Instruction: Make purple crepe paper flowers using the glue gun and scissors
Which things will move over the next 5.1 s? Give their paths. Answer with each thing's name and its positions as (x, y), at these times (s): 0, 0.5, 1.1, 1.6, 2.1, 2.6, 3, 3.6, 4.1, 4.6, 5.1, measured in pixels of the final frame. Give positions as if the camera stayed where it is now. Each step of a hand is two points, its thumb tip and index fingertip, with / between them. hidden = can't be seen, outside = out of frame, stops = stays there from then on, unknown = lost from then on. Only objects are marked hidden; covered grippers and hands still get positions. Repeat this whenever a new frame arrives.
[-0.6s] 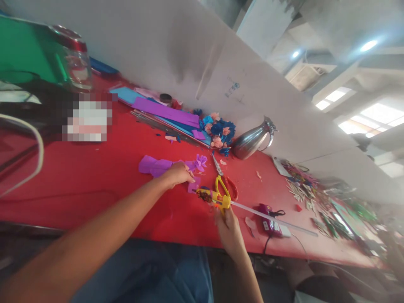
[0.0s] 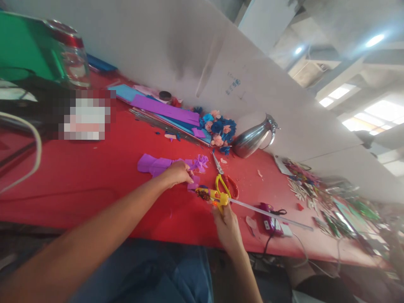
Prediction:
yellow hot glue gun: (218, 198) (213, 196) (219, 196) (223, 198) (216, 195) (221, 196) (222, 197) (233, 168) (233, 172) stops
purple crepe paper flower: (201, 162) (201, 162) (201, 163) (201, 162) (201, 162) (202, 162) (202, 163) (192, 154) (187, 150) (197, 143) (194, 140)
purple crepe paper petal: (193, 185) (193, 185) (193, 185) (193, 185) (193, 185) (193, 185) (193, 185) (193, 185) (189, 168) (210, 154) (208, 151)
left hand: (191, 183)/(193, 180) (191, 183)/(192, 180) (191, 182)/(192, 180) (191, 183)/(192, 180) (191, 183)/(193, 180) (191, 183)/(193, 180) (191, 183)/(193, 180) (195, 169)/(193, 165) (191, 163)/(188, 163) (195, 151)/(194, 153) (198, 152)/(193, 154)
right hand: (214, 206)/(213, 205) (211, 204)/(210, 202) (217, 205)/(216, 207) (221, 206)/(219, 208) (214, 203)/(213, 203) (219, 204)/(217, 201) (221, 206)/(219, 203) (232, 167)/(232, 176) (194, 161)/(191, 161) (215, 153)/(208, 154) (214, 151)/(207, 152)

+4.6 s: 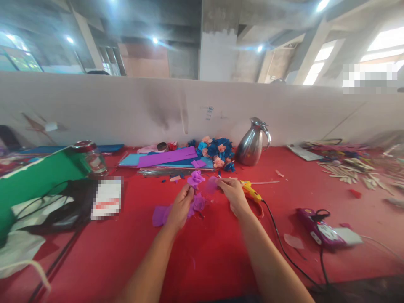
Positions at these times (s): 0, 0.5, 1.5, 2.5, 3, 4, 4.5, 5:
left hand: (196, 187)/(197, 188) (198, 189)/(196, 190) (202, 191)/(200, 189) (202, 194)/(198, 191) (202, 194)/(199, 189) stops
right hand: (216, 180)/(212, 183) (214, 179)/(209, 182) (210, 180)/(205, 183) (208, 181)/(204, 183) (210, 181)/(206, 183) (200, 192)/(200, 188) (199, 191)/(199, 190) (198, 192)/(195, 189)

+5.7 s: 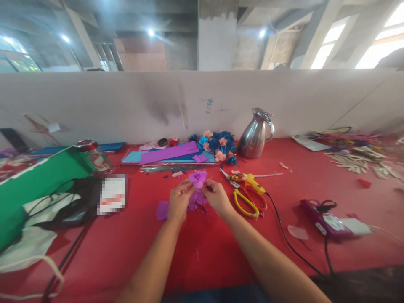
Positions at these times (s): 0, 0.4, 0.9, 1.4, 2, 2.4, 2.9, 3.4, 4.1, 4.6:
scissors with yellow and red handles: (244, 195) (244, 195) (244, 195) (244, 195) (244, 195) (244, 195) (239, 193) (236, 201) (228, 219) (220, 221)
purple crepe paper flower: (198, 178) (195, 180) (196, 181) (197, 181) (198, 183) (197, 182) (193, 179) stops
left hand: (199, 185)/(199, 180) (197, 185)/(197, 179) (197, 186)/(199, 180) (197, 187)/(198, 180) (198, 188)/(199, 181) (196, 187)/(197, 180) (193, 184)/(193, 180) (191, 181)/(192, 178) (191, 184)/(191, 179) (192, 186)/(192, 181)
right hand: (199, 187)/(198, 189) (199, 187)/(199, 187) (206, 178)/(205, 186) (208, 177)/(207, 180) (207, 176)/(205, 185) (214, 172)/(212, 176) (249, 206)/(241, 196) unknown

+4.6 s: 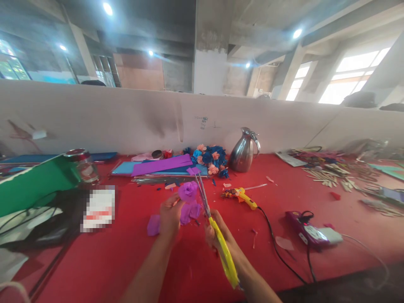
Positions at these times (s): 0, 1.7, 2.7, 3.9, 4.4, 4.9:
scissors with yellow and red handles: (216, 231) (222, 228) (240, 228) (236, 227) (231, 219) (232, 208)
purple crepe paper flower: (188, 191) (189, 192) (193, 194) (187, 191) (177, 184) (178, 184)
left hand: (188, 198)/(187, 193) (188, 198)/(188, 191) (189, 201)/(192, 195) (188, 196)/(188, 192) (184, 192)/(179, 192) (184, 192)/(180, 193)
right hand: (207, 226)/(202, 215) (214, 229)/(213, 220) (234, 237)/(229, 222) (236, 227)/(235, 219) (235, 221)/(232, 216) (236, 211)/(235, 212)

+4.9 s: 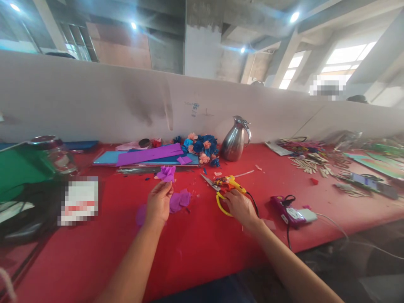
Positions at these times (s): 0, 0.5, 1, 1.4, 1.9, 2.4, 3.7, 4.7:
yellow hot glue gun: (232, 182) (235, 177) (242, 177) stops
purple crepe paper flower: (166, 174) (167, 174) (169, 175) (177, 185) (179, 185) (178, 186) (159, 177) (177, 187)
left hand: (173, 182)/(169, 183) (174, 183)/(169, 183) (176, 186)/(173, 184) (179, 189)/(175, 185) (181, 193)/(181, 191) (182, 191)/(183, 190) (167, 182)/(167, 183) (181, 191)/(182, 187)
right hand: (225, 198)/(224, 199) (241, 183)/(243, 185) (174, 186)/(173, 183) (181, 190)/(179, 189) (183, 189)/(180, 192) (181, 192)/(180, 192) (183, 185)/(181, 190) (181, 189)/(181, 189)

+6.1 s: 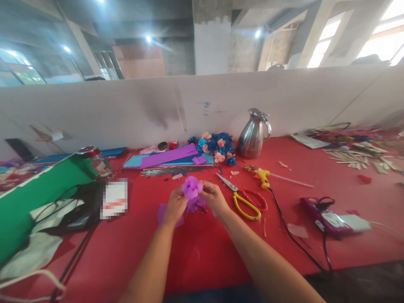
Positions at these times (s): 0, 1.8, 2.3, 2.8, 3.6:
purple crepe paper flower: (192, 188) (179, 176) (185, 181) (192, 186) (210, 136)
left hand: (197, 192)/(200, 190) (185, 182)/(186, 181) unknown
right hand: (195, 190)/(197, 194) (196, 186)/(195, 189) (195, 190)/(195, 188) (198, 191)/(195, 192) (219, 137)/(219, 136)

